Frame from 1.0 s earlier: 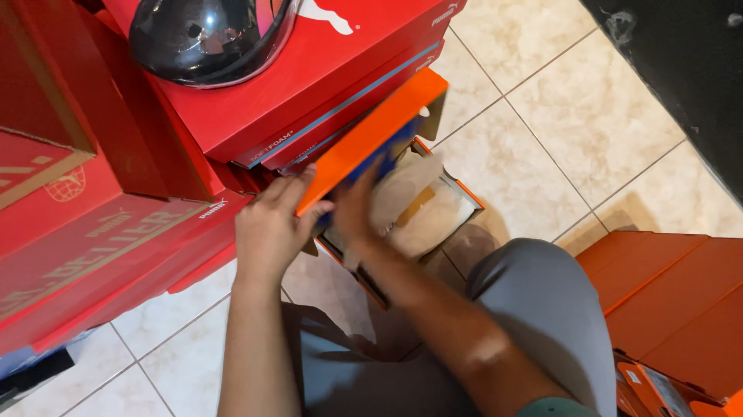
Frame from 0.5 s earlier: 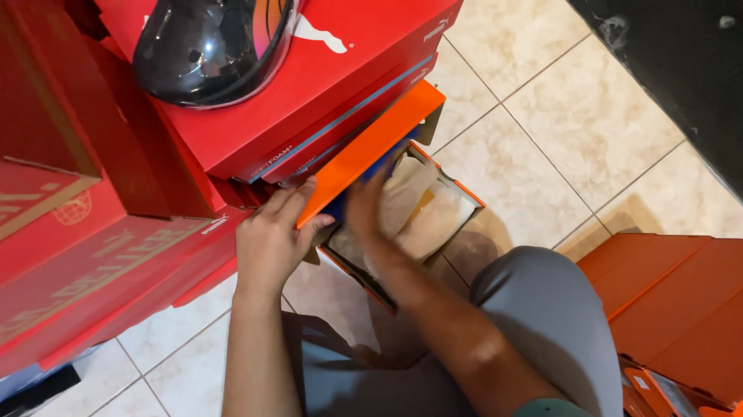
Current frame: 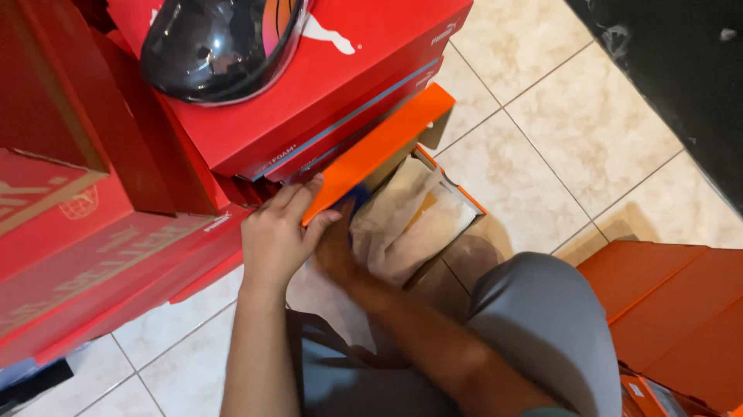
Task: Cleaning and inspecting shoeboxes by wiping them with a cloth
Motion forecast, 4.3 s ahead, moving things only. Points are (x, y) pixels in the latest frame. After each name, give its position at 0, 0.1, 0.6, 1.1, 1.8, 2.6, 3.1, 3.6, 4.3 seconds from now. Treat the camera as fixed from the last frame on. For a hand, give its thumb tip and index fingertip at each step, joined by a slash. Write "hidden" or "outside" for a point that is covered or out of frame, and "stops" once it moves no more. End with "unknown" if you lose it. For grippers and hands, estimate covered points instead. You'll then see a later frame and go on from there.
orange Nike shoebox: (395, 206) (390, 208) (390, 199) (381, 227) (389, 226) (401, 238) (725, 374) outside outside
blue cloth: (353, 199) (344, 207) (338, 260) (465, 192) (434, 199) (447, 209) outside outside outside
left hand: (341, 214)/(323, 182) (340, 215)/(323, 183) (352, 221)/(335, 191) (341, 233)/(325, 211) (343, 247)/(320, 209) (338, 244)/(322, 254) outside/(491, 348) outside/(698, 373) outside/(736, 344)
right hand: (352, 185)/(326, 178) (346, 180)/(323, 173) (338, 237)/(347, 201) (481, 171)/(470, 147) (427, 185)/(440, 163) (445, 197)/(455, 191) outside outside outside

